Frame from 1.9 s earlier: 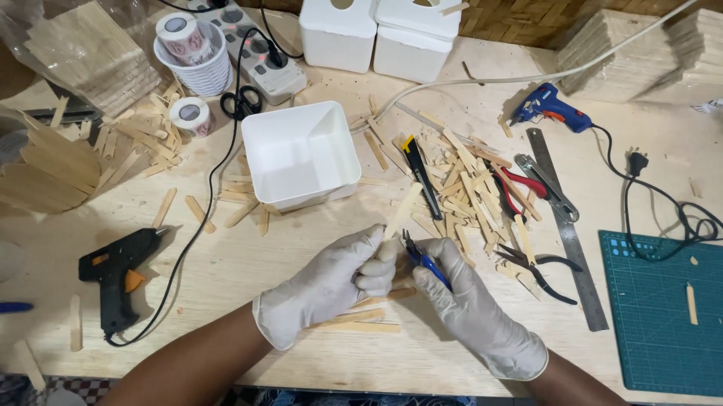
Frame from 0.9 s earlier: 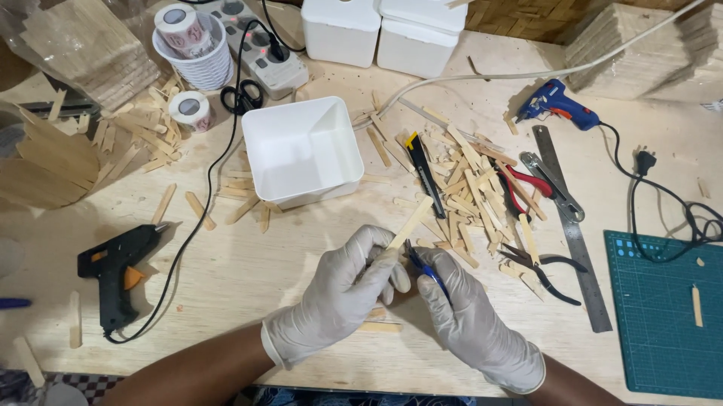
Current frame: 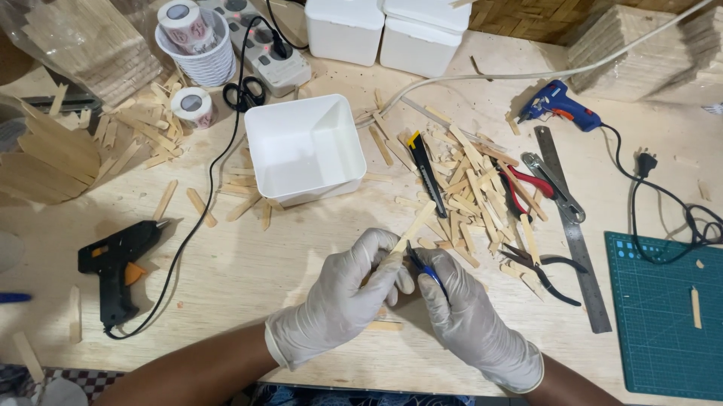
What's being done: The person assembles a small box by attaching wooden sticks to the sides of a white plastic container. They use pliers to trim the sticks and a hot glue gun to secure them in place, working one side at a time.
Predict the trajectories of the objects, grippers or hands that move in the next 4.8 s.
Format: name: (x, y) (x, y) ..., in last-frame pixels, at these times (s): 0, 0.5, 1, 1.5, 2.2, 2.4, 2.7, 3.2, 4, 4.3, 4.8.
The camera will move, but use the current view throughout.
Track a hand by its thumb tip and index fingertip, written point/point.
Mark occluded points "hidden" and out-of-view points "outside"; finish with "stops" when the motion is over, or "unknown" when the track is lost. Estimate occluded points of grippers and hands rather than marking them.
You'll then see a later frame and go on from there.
blue-handled cutting pliers: (425, 270) (426, 270) (417, 270) (402, 261) (434, 257) (427, 256) (424, 265) (433, 263) (427, 269) (437, 266) (454, 261)
trimmed wooden stick: (412, 229) (413, 231) (399, 240) (390, 237) (423, 212) (414, 206) (410, 218) (393, 208) (411, 214) (412, 215) (425, 264)
left hand: (400, 259)/(402, 260) (401, 261)/(402, 262) (431, 296)/(421, 283) (413, 282)/(403, 290) (409, 248)/(403, 241) (398, 239)/(394, 245) (395, 243)/(389, 254) (368, 223)/(402, 237) (394, 241)/(400, 249) (395, 243)/(400, 247) (396, 276)/(383, 285)
right hand: (425, 286)/(421, 249) (419, 296)/(431, 267) (401, 297)/(431, 248) (389, 288)/(407, 245) (423, 265)/(433, 234) (424, 266)/(431, 238) (417, 270)/(421, 261) (428, 271)/(429, 261) (421, 279)/(426, 252) (426, 273)/(433, 252) (440, 255)/(442, 260)

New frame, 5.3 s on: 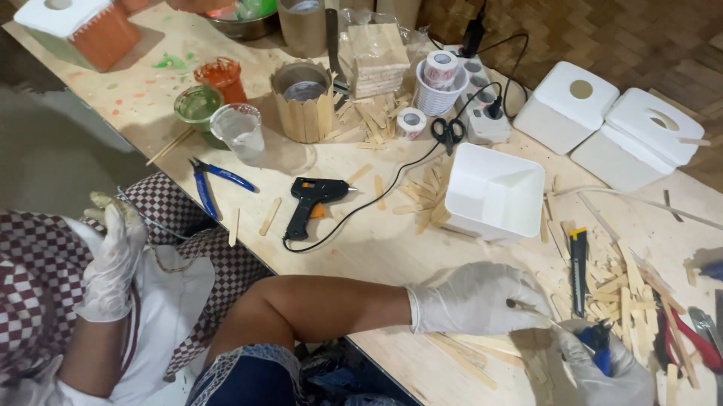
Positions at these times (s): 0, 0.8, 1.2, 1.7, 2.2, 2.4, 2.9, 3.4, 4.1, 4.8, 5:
blue-handled cutting pliers: (595, 343) (588, 357) (589, 361) (640, 358) (552, 330) (547, 325) (544, 319) (573, 348) stops
trimmed wooden stick: (548, 323) (546, 332) (542, 332) (536, 282) (528, 271) (530, 265) (391, 218) (375, 198) (351, 167) (436, 185) (432, 194)
black hot glue gun: (313, 197) (313, 197) (313, 197) (313, 197) (313, 197) (313, 197) (313, 197) (313, 197) (394, 213) (495, 244) (493, 242)
left hand: (548, 322)/(545, 322) (558, 341)/(561, 337) (561, 343)/(561, 337) (552, 288)/(553, 293) (524, 277)/(533, 280) (528, 269)/(539, 273) (385, 224)/(405, 228) (201, 272)/(198, 260) (339, 180)/(354, 168) (418, 205)/(419, 198) (413, 215)/(412, 211)
right hand: (555, 335)/(562, 326) (555, 333)/(555, 345) (561, 335)/(560, 353) (613, 330)/(621, 331) (538, 331)/(573, 306) (532, 327)/(565, 307) (523, 322)/(534, 308) (279, 242)/(333, 220) (400, 240)/(402, 216) (474, 260)/(474, 274) (470, 259)/(473, 278)

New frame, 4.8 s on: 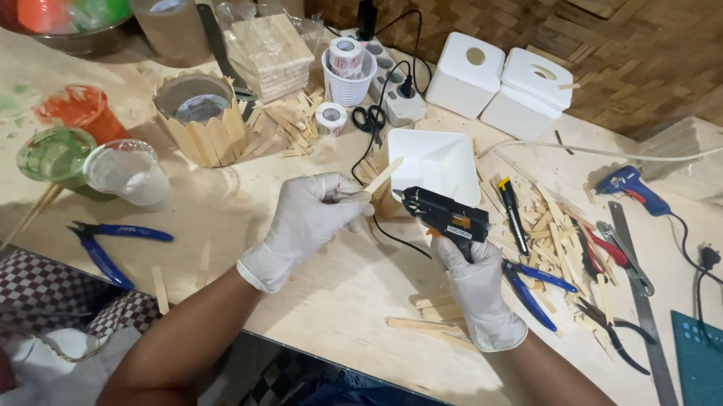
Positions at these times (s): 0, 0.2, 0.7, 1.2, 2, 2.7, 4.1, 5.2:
trimmed wooden stick: (382, 177) (380, 187) (383, 195) (382, 198) (379, 195) (268, 85) (715, 203) (587, 230)
black hot glue gun: (447, 217) (446, 216) (444, 216) (445, 219) (439, 227) (339, 249) (320, 224) (320, 224)
open white plastic container with stick cladding: (433, 169) (433, 169) (433, 169) (433, 169) (433, 169) (433, 169) (433, 169) (476, 220)
left hand: (369, 201)/(369, 194) (367, 213)/(365, 209) (368, 220)/(368, 212) (370, 221)/(365, 217) (360, 226)/(366, 218) (267, 121)/(263, 122) (462, 217)/(454, 197) (446, 253)/(452, 251)
right hand: (433, 237)/(437, 251) (431, 238)/(439, 255) (426, 235)/(432, 255) (432, 240)/(434, 255) (427, 246)/(426, 233) (354, 284)/(355, 248) (699, 214)/(682, 209) (586, 243)/(592, 231)

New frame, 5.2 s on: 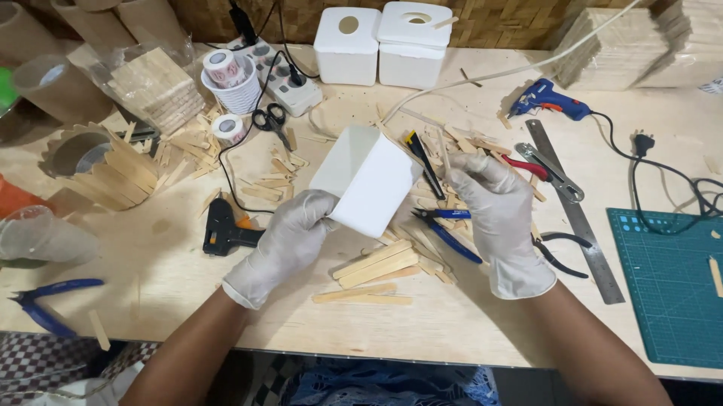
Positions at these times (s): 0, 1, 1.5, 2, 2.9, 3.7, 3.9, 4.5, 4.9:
trimmed wooden stick: (445, 158) (408, 196) (386, 206) (382, 218) (381, 212) (387, 207) (387, 208) (387, 213) (388, 218)
open white plastic container with stick cladding: (364, 180) (369, 183) (377, 185) (372, 185) (375, 184) (377, 185) stops
left hand: (338, 220)/(341, 216) (370, 217)/(387, 196) (380, 229)/(393, 201) (379, 229)/(396, 207) (364, 214)/(379, 227) (366, 218)/(391, 208) (366, 218)/(393, 213) (369, 223)/(388, 224) (380, 238)/(384, 232)
right hand: (446, 171)/(452, 157) (423, 202)/(422, 189) (409, 212)/(409, 201) (407, 216)/(402, 209) (387, 234)/(397, 212) (404, 212)/(415, 197) (403, 213)/(414, 199) (400, 218)/(415, 207) (400, 225)/(413, 211)

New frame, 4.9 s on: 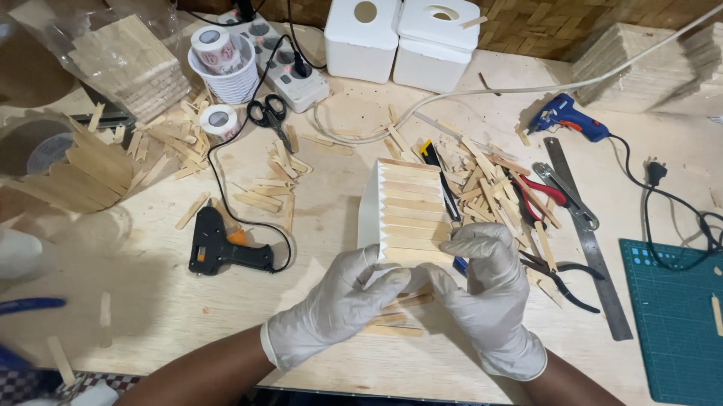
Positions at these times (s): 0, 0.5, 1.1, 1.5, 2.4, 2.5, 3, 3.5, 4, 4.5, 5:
trimmed wooden stick: (416, 257) (414, 260) (414, 257) (414, 256) (411, 239) (408, 229) hidden hidden hidden hidden hidden
open white plastic container with stick cladding: (404, 222) (405, 222) (405, 221) (407, 221) (408, 227) (407, 224) (391, 145) (419, 151) (381, 147) (267, 82) (333, 124)
left hand: (405, 278)/(408, 270) (402, 271)/(422, 254) (393, 264)/(419, 260) (390, 262)/(393, 284) (406, 267)/(416, 237) (394, 263)/(403, 237) (407, 142)/(389, 126) (436, 153)/(434, 138) (403, 162)/(404, 137) (303, 110)/(323, 72) (368, 142)/(385, 133)
right hand: (431, 267)/(448, 253) (428, 269)/(446, 259) (436, 268)/(447, 259) (435, 268)/(445, 260) (462, 249)/(457, 226) (484, 238)/(468, 218) (512, 207)/(517, 181) (483, 205)/(493, 177) (585, 190)/(575, 191) (713, 175)/(674, 167) (570, 178)/(574, 201)

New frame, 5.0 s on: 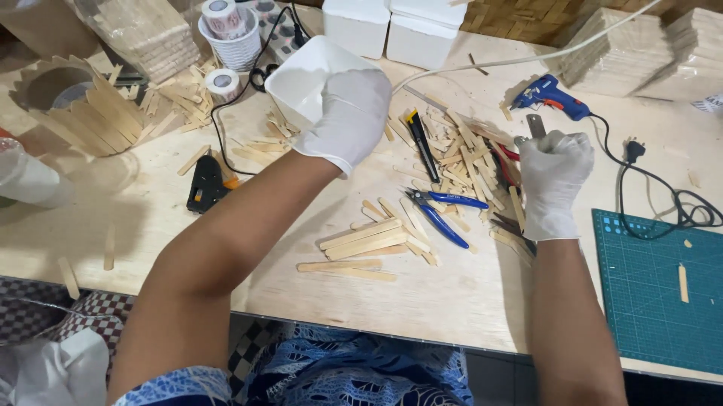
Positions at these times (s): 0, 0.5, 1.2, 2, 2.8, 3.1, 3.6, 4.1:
open white plastic container with stick cladding: (320, 86) (344, 99) (337, 115) (344, 124) stops
plain wooden stick: hidden hidden hidden hidden hidden (377, 227) (381, 197) (399, 188)
left hand: (352, 105)/(369, 98) (392, 93)/(373, 87) (352, 153)/(342, 164) (387, 182)/(380, 187) (358, 230)/(361, 225) (365, 227)/(372, 223) (364, 169)/(375, 191) (346, 156)/(351, 139)
right hand: (539, 146)/(539, 165) (532, 144)/(526, 159) (482, 155)/(485, 152) (457, 167)/(468, 166) (386, 229)/(391, 212) (383, 232)/(390, 223) (408, 212)/(410, 205) (425, 197)/(427, 198)

